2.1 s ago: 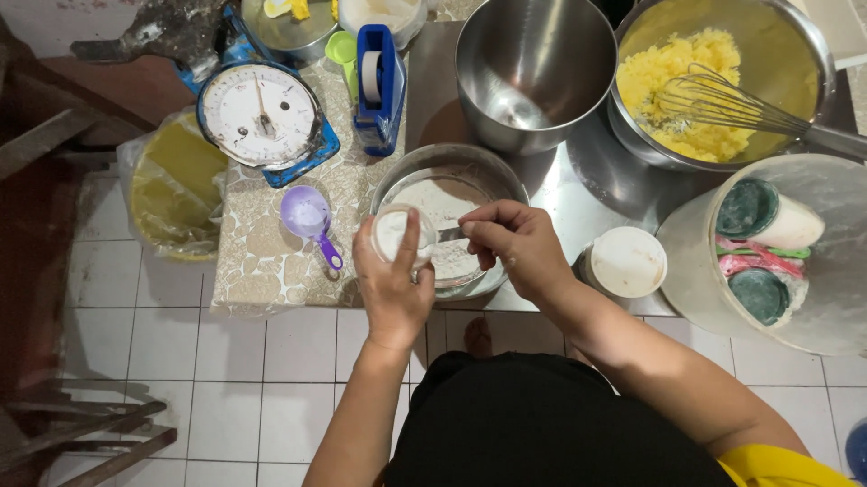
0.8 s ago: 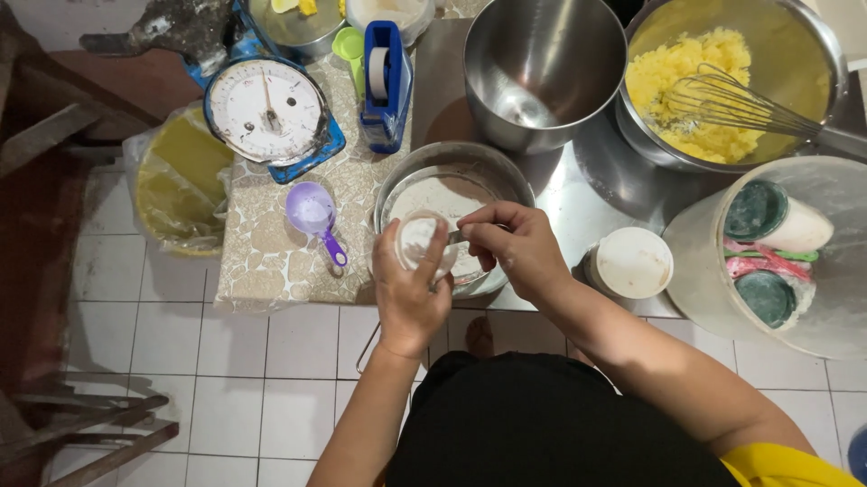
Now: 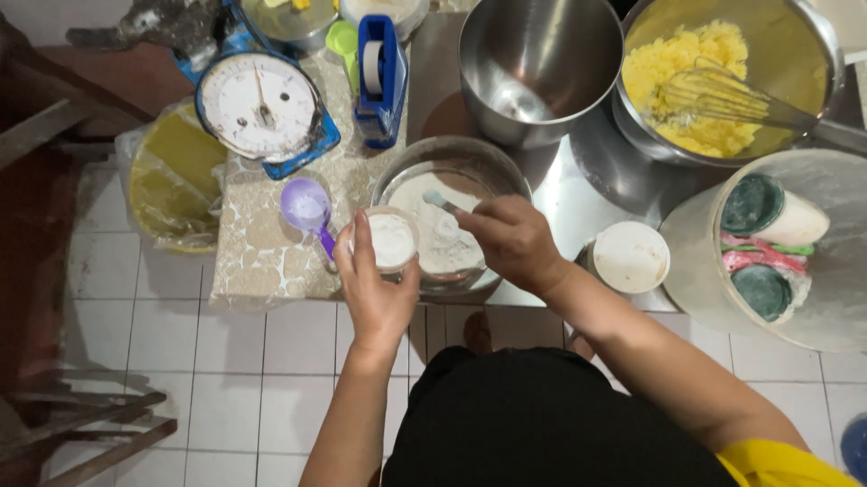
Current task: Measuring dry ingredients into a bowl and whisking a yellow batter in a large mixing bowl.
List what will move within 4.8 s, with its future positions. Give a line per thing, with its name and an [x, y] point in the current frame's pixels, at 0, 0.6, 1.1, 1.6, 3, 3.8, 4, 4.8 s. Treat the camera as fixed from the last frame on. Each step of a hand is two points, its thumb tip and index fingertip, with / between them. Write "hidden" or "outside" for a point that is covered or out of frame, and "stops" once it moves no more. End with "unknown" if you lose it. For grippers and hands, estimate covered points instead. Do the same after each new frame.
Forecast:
small clear jar of white powder: [387, 241] [412, 244] [407, 240] [382, 247] [403, 237] [399, 241] [472, 231] [693, 253]
small metal-handled measuring spoon: [448, 207] [449, 238] [451, 237] [455, 219] [448, 232] [502, 207] [651, 192] [832, 280]
left hand: [410, 256]/[359, 211] [428, 267]/[409, 217] [422, 267]/[417, 216] [406, 265]/[352, 214] [417, 261]/[405, 209] [423, 246]/[368, 217] [490, 251]/[450, 198] [696, 283]/[694, 206]
right hand: [471, 217]/[455, 218] [453, 234]/[446, 230] [465, 229]/[461, 225] [473, 225]/[453, 225] [463, 225]/[458, 218] [499, 237]/[510, 212] [684, 195]/[691, 189] [780, 277]/[761, 277]

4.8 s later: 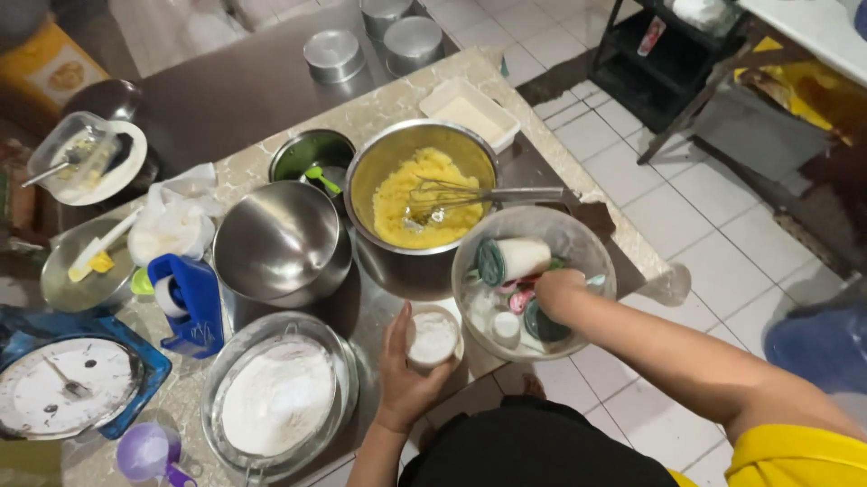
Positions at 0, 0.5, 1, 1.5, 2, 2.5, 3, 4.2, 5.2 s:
small clear jar of white powder: [431, 338] [425, 342] [426, 337] [428, 347] [423, 353] [430, 345] [536, 328] [558, 313] [558, 313]
green jar lid: [543, 321] [543, 321] [480, 270] [419, 334] [417, 341] [426, 333] [539, 318] [563, 306] [563, 306]
small clear jar of off-white powder: [522, 257] [522, 257] [522, 257] [522, 257] [522, 257] [522, 257] [522, 257] [519, 260] [559, 246]
green jar lid: [490, 262] [490, 262] [490, 262] [490, 262] [490, 262] [490, 262] [490, 262] [516, 232] [586, 214]
white lidded plastic canister: [452, 349] [452, 349] [452, 349] hidden hidden hidden [443, 345] [423, 324] [516, 285]
small metal-handled measuring spoon: [588, 281] [588, 281] [547, 303] [487, 337] hidden hidden hidden hidden [621, 280]
left hand: [452, 357]/[406, 307] [438, 367]/[399, 315] [423, 371]/[381, 320] [398, 354]/[398, 355] [410, 356]/[404, 360] [406, 356]/[402, 347] [465, 384]/[435, 314] [448, 355]/[395, 281] [524, 326]/[518, 259]
right hand: [557, 297]/[552, 300] [548, 298]/[543, 302] [500, 286]/[482, 261] [426, 374]/[423, 370] [404, 307]/[418, 307] [415, 295]/[428, 294] [532, 286]/[545, 291] [542, 228]/[543, 243] [614, 218]/[619, 239]

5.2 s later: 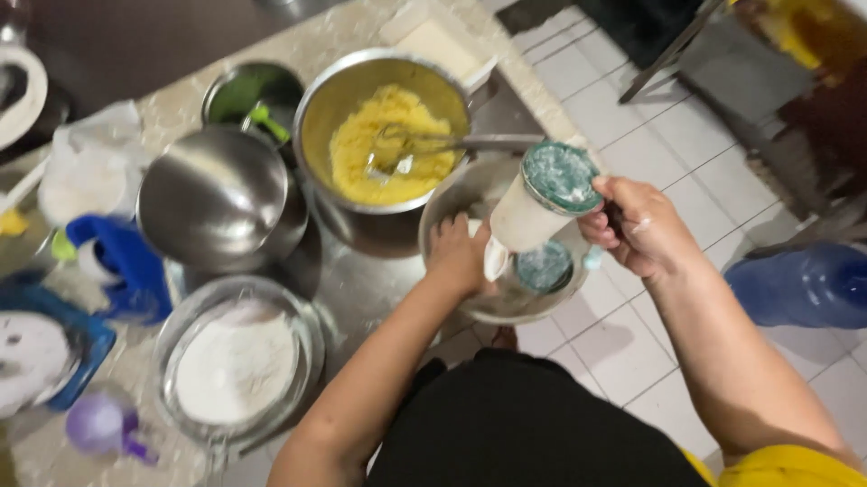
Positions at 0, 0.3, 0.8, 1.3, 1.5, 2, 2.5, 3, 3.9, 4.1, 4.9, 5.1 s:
small clear jar of off-white powder: [531, 211] [446, 273] [343, 349] [340, 353] [344, 349] stops
green jar lid: [562, 177] [451, 239] [320, 341] [297, 358] [297, 357] [365, 293] [350, 289] stops
white lidded plastic canister: [485, 250] [412, 284] stops
small metal-handled measuring spoon: [596, 250] [520, 276] [402, 317] [392, 324] [394, 327] [380, 311] [369, 297] [349, 333] [370, 344] stops
left hand: [493, 293]/[488, 221] [476, 323]/[419, 210] [379, 357]/[317, 322] [369, 352]/[315, 325] [371, 348]/[318, 322] [384, 354]/[324, 332] [386, 368]/[315, 335] [347, 345]/[347, 329] [378, 365]/[313, 327] [377, 366]/[314, 328] [406, 371]/[361, 322] [401, 368]/[352, 319]
right hand: [593, 181]/[596, 204] [496, 225]/[505, 239] [329, 368]/[337, 352] [325, 369]/[332, 351] [326, 366]/[331, 349] [393, 271]/[398, 273] [369, 281]/[357, 286] [354, 294]/[352, 294] [383, 342]/[393, 350] [381, 339]/[391, 345] [386, 327]/[386, 336] [387, 330]/[386, 340]

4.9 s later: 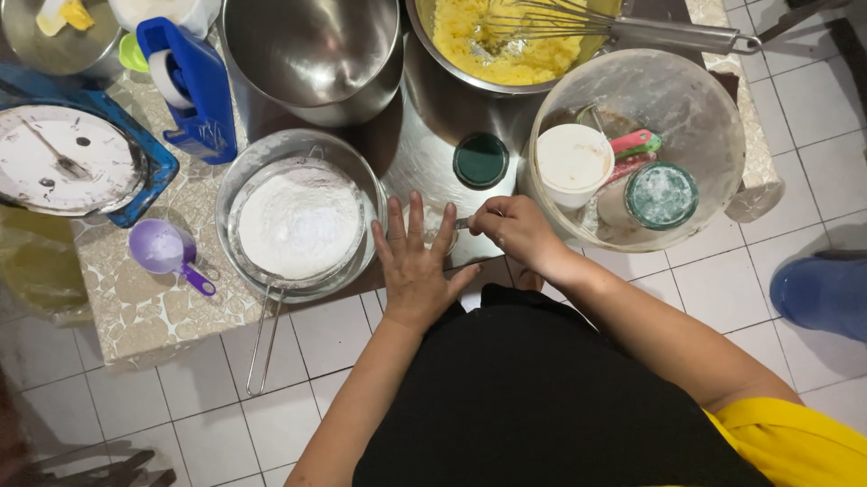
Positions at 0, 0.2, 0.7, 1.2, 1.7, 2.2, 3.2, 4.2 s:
small metal-handled measuring spoon: [463, 223] [460, 225] [462, 224] [463, 222] [507, 113] outside [541, 59] [460, 226]
left hand: [481, 269]/[455, 205] [476, 264]/[444, 200] [478, 262]/[431, 196] [467, 258]/[411, 197] [462, 253]/[402, 195] [456, 249]/[404, 199] [455, 252]/[403, 201] [459, 251]/[396, 194]
right hand: [477, 217]/[472, 227] [480, 220]/[473, 231] [482, 223]/[475, 232] [483, 220]/[477, 228] [531, 116]/[528, 118] outside [549, 68]/[544, 66] [475, 223]/[470, 220]

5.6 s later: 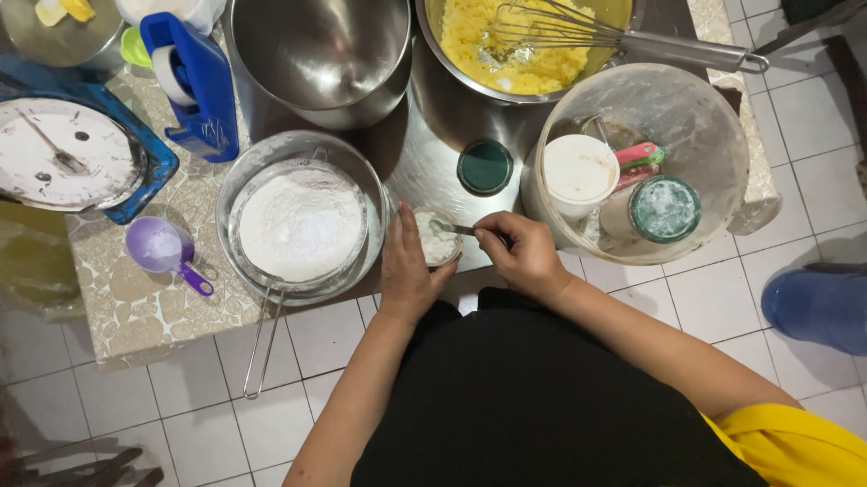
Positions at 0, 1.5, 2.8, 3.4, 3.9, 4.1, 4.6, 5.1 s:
small metal-handled measuring spoon: [462, 230] [456, 233] [454, 233] [467, 223] [459, 229] [464, 224] [540, 29] [665, 118]
right hand: [480, 231]/[475, 228] [462, 237]/[461, 239] [456, 240]/[456, 240] [480, 226]/[476, 219] [469, 237]/[465, 233] [476, 230]/[470, 225] [561, 53]/[550, 57] [692, 107]/[688, 113]

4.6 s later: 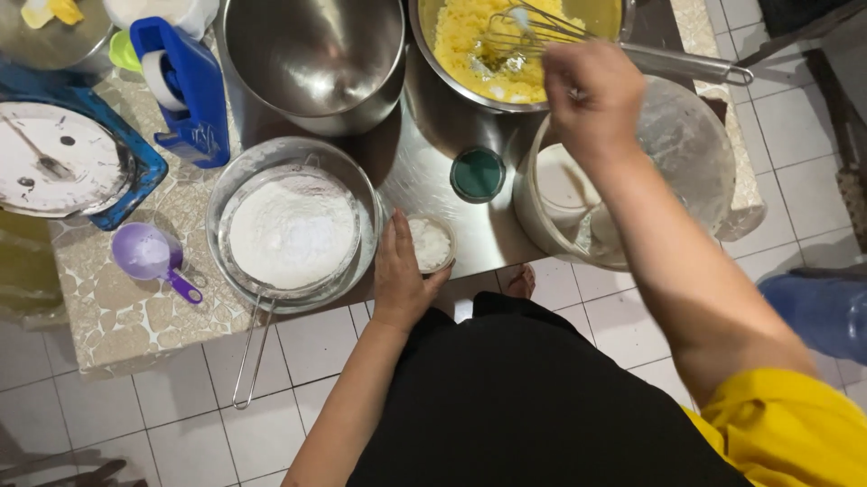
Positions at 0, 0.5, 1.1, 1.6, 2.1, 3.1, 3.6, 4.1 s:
small clear jar of off-white powder: [428, 245] [429, 245] [423, 245] [423, 245] [423, 245] [431, 248] [436, 250] [638, 117]
green jar lid: [477, 174] [477, 174] [471, 171] [448, 196] [437, 195] [441, 221] [445, 238] [676, 111]
small metal-handled measuring spoon: [534, 38] [656, 126] [599, 141] [599, 141] [599, 141] [599, 141] [599, 141] hidden
left hand: [451, 267]/[397, 211] [450, 267]/[397, 211] [417, 277]/[396, 235] [391, 274]/[393, 266] [408, 264]/[404, 266] [360, 255]/[386, 249] [381, 261]/[404, 274] [409, 279]/[414, 284]
right hand: [555, 63]/[545, 66] [683, 116]/[679, 122] [456, 194]/[472, 156] [471, 190]/[478, 184] [458, 183]/[466, 186] [366, 249]/[364, 194] [424, 273]/[422, 206] [638, 126]/[712, 77]

